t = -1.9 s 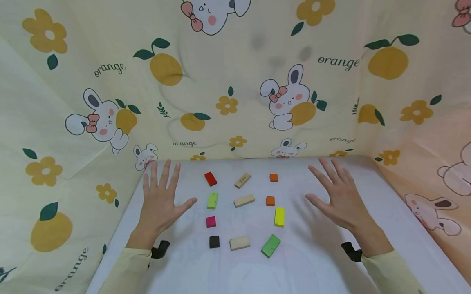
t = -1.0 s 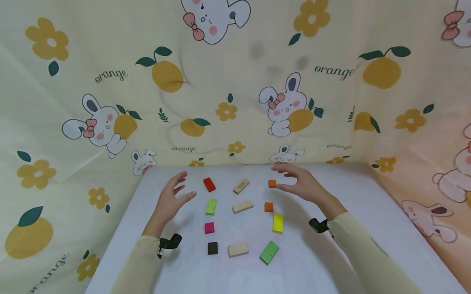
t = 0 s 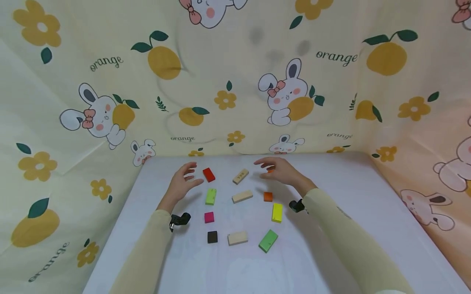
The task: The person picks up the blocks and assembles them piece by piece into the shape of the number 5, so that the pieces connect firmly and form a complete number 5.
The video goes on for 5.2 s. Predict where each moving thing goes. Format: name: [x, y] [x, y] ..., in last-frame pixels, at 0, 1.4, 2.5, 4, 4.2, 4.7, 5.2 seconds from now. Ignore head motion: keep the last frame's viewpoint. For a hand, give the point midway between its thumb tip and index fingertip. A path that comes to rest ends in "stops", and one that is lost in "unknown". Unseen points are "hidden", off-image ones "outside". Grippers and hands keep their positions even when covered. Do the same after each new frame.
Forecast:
red rectangular block: [209, 175] [208, 173] [211, 174] [233, 175] stops
left hand: [205, 170] [214, 172] [217, 174] [239, 175] stops
right hand: [262, 170] [248, 171] [248, 174] [253, 172] stops

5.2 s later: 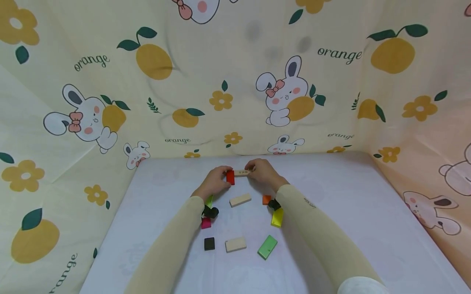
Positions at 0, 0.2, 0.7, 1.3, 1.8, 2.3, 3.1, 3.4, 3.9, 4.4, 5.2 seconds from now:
small orange square block: hidden hidden hidden hidden [271, 175] [270, 174] [265, 171] [260, 169] [256, 172] stops
left hand: [237, 176] [237, 176] [237, 176] [236, 173] [246, 177] stops
right hand: [251, 173] [251, 173] [251, 173] [254, 167] [270, 164] [272, 175] [266, 171] [262, 169] [258, 172] stops

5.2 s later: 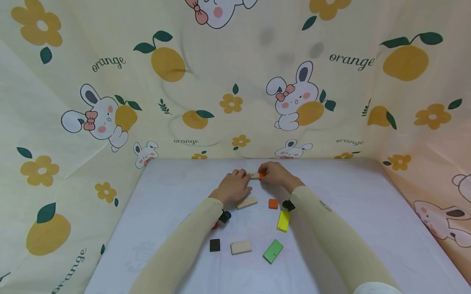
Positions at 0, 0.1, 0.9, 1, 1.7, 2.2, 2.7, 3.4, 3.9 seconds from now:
left hand: [255, 182] [255, 182] [257, 179] [256, 178] [227, 169] [223, 197] [224, 200] [224, 200] [229, 196]
right hand: [264, 177] [264, 177] [265, 171] [265, 171] [260, 167] [250, 174] [248, 180] stops

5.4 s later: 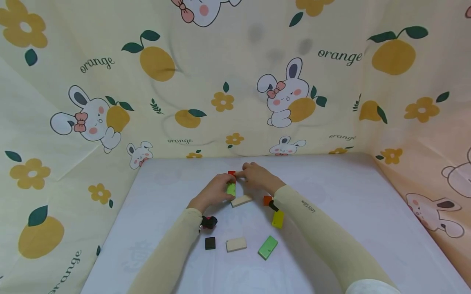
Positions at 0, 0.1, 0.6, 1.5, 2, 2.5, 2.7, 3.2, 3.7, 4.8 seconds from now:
right hand: [245, 179] [244, 179] [244, 179] [244, 179] [243, 180] [247, 176] [248, 179] [246, 194] [245, 199] [251, 192]

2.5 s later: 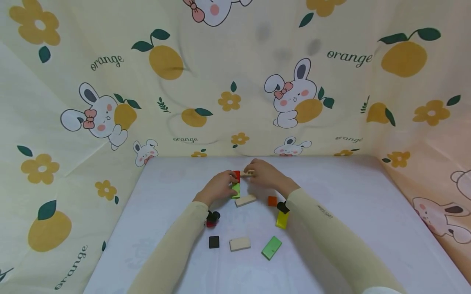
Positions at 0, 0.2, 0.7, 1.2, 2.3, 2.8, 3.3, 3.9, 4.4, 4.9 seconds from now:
right hand: [252, 176] [253, 180] [250, 194] [249, 199] [255, 192] [254, 193] stops

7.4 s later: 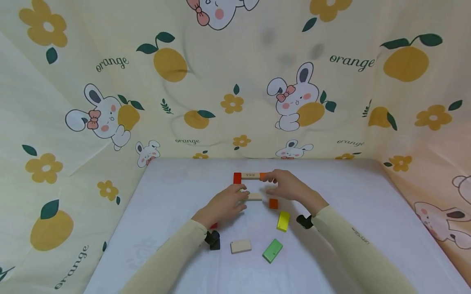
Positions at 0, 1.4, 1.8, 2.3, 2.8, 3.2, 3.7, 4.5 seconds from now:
small orange square block: [274, 203] [272, 201] [271, 198] [267, 195] stops
left hand: [252, 201] [261, 209] stops
right hand: [269, 187] [276, 204] [275, 199] [271, 196] [267, 196] stops

